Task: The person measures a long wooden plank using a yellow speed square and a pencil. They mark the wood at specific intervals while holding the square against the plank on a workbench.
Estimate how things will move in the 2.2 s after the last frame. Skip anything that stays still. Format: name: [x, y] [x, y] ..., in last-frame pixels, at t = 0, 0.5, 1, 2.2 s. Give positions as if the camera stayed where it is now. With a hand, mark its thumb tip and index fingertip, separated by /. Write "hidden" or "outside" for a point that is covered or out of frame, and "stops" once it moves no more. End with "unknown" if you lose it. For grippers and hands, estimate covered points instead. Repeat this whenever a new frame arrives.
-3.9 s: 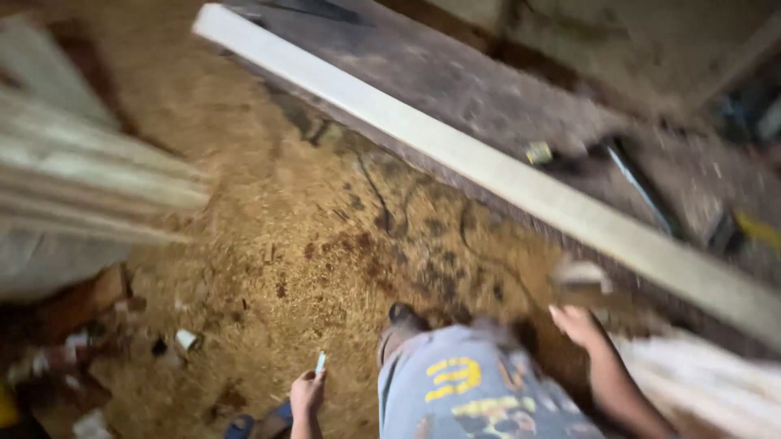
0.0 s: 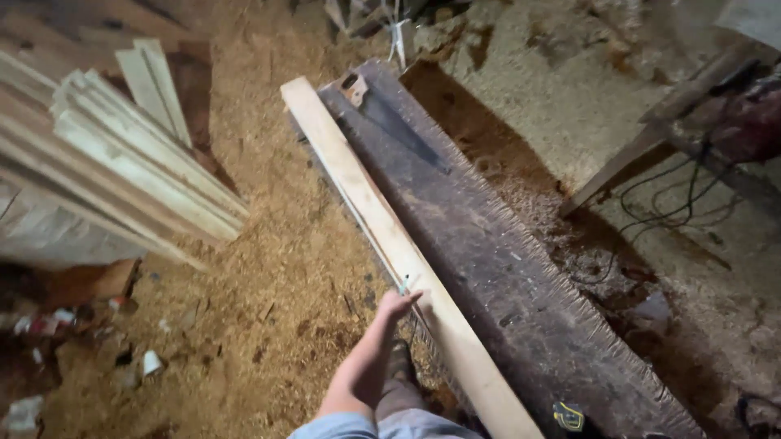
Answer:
light green pencil: [404, 287] [280, 306] hidden hidden
long pale wooden plank: [412, 276] [403, 254] stops
left hand: [421, 294]/[407, 304] [268, 315]/[281, 312] [117, 391]/[123, 401] unknown

